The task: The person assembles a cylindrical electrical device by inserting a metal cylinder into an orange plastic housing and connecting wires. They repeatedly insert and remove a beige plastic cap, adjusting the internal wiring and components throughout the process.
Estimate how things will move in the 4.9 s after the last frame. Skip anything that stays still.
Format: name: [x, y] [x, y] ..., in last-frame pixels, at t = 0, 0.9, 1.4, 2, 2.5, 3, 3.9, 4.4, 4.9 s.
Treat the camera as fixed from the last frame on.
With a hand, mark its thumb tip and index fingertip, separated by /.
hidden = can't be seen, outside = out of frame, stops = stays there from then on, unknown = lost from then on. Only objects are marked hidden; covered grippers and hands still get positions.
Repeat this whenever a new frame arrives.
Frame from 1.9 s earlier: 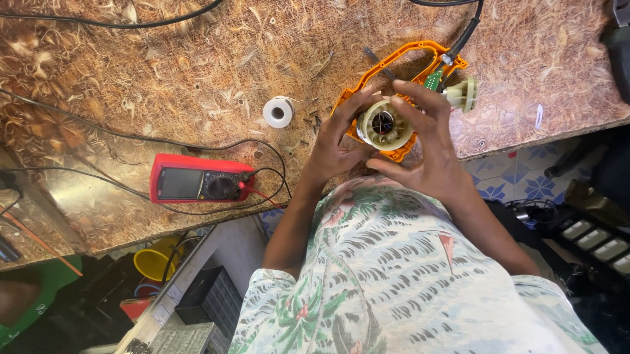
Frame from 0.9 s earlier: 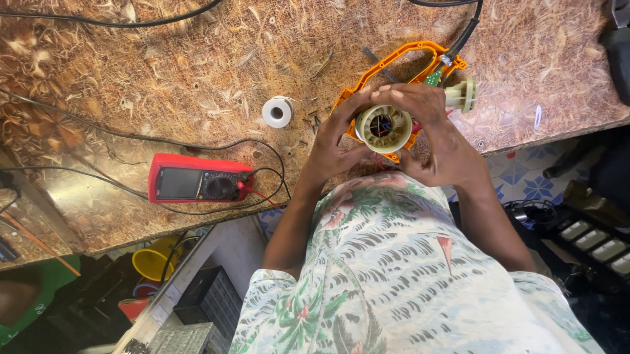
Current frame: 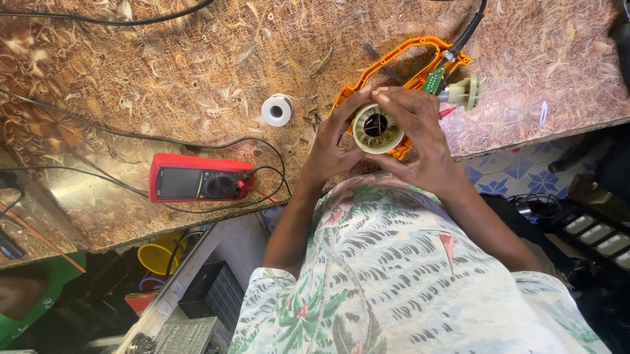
beige plastic cap: [378, 129] [373, 123] [360, 121] [328, 95] [351, 73] [396, 87] [438, 107] [438, 100] [371, 126]
metal cylinder with wires: [375, 125] [372, 120] [364, 121] [364, 116] [363, 123] [359, 126] [365, 127] stops
left hand: [379, 149]/[362, 95] [376, 149]/[365, 93] [371, 146]/[350, 90] [332, 116]/[300, 74] [350, 96]/[355, 51] [381, 99]/[412, 84] [335, 118]/[386, 52] [386, 147]/[383, 104] [381, 150]/[378, 104]
right hand: [363, 152]/[378, 99] [383, 148]/[399, 97] [393, 120]/[394, 114] [390, 123]/[391, 120] [385, 124]/[386, 125] [380, 134]/[380, 127] [422, 113]/[459, 94] [420, 108]/[430, 67] [357, 163]/[357, 121]

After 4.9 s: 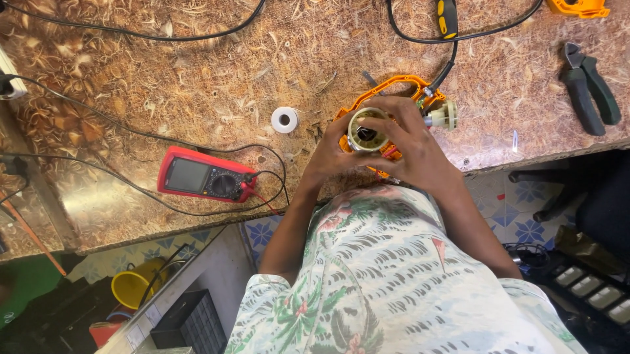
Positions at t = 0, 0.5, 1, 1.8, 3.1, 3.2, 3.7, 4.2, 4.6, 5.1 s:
beige plastic cap: [369, 130] [426, 104] [411, 104] [408, 95] [434, 124] [434, 125] [424, 130] [421, 132] [406, 137] [389, 145]
metal cylinder with wires: [366, 134] [367, 134] [372, 127] [371, 125] [392, 133] [393, 133] [389, 133] [390, 136] [384, 142] [381, 146]
left hand: [377, 156]/[375, 116] [381, 153]/[380, 114] [387, 142]/[372, 93] [395, 134]/[366, 84] [400, 154]/[387, 122] [402, 154]/[386, 123] [400, 152]/[384, 123] [399, 156]/[383, 124] [396, 158]/[386, 127] [397, 170]/[386, 138]
right hand: [356, 164]/[358, 123] [462, 101]/[415, 89] [449, 102]/[412, 94] [427, 101]/[395, 98] [418, 154]/[438, 101] [416, 151]/[436, 101] [413, 153]/[423, 107] [406, 156]/[417, 110] [396, 158]/[398, 114] [374, 169]/[381, 124]

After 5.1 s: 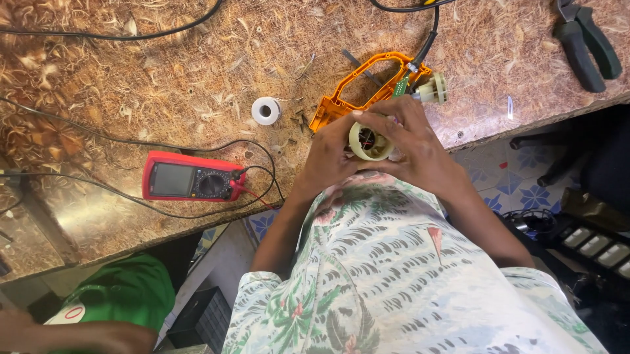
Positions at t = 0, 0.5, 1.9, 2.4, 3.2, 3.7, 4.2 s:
beige plastic cap: [371, 140] [366, 143] [359, 163] [437, 117] hidden hidden hidden
metal cylinder with wires: [365, 139] [363, 144] [351, 162] [352, 146] [357, 140] [361, 137] [362, 132]
left hand: [384, 163]/[370, 130] [377, 157]/[365, 137] [379, 163]/[374, 140] [378, 149]/[367, 132] [384, 144]/[370, 125] [375, 135]/[371, 120] [366, 146]/[375, 110]
right hand: [358, 165]/[360, 119] [365, 174]/[348, 117] [350, 189]/[336, 142] [453, 129]/[435, 93] [366, 143]/[360, 130] [360, 138]/[369, 137] [364, 133]/[371, 128]

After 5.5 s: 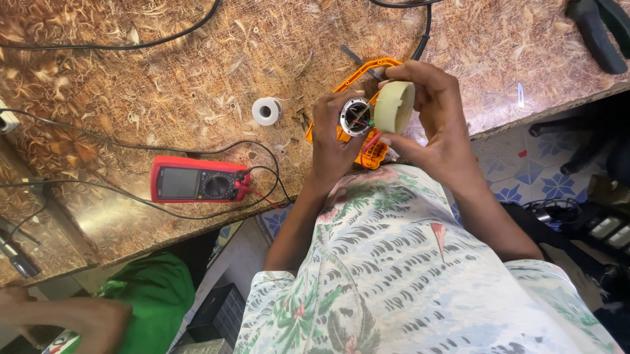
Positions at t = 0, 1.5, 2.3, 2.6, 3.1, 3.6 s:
beige plastic cap: [394, 107] [410, 90] [364, 123] [365, 122] [367, 120] [365, 126]
left hand: [370, 123]/[359, 96] [369, 121]/[358, 96] [376, 128]/[358, 95] [377, 124]/[358, 95] [376, 125]/[361, 95] [346, 136]/[365, 103]
right hand: [378, 138]/[406, 71] [392, 119]/[427, 57] [347, 144]/[367, 96] [353, 142]/[365, 96] [354, 140]/[365, 94] [340, 146]/[378, 99]

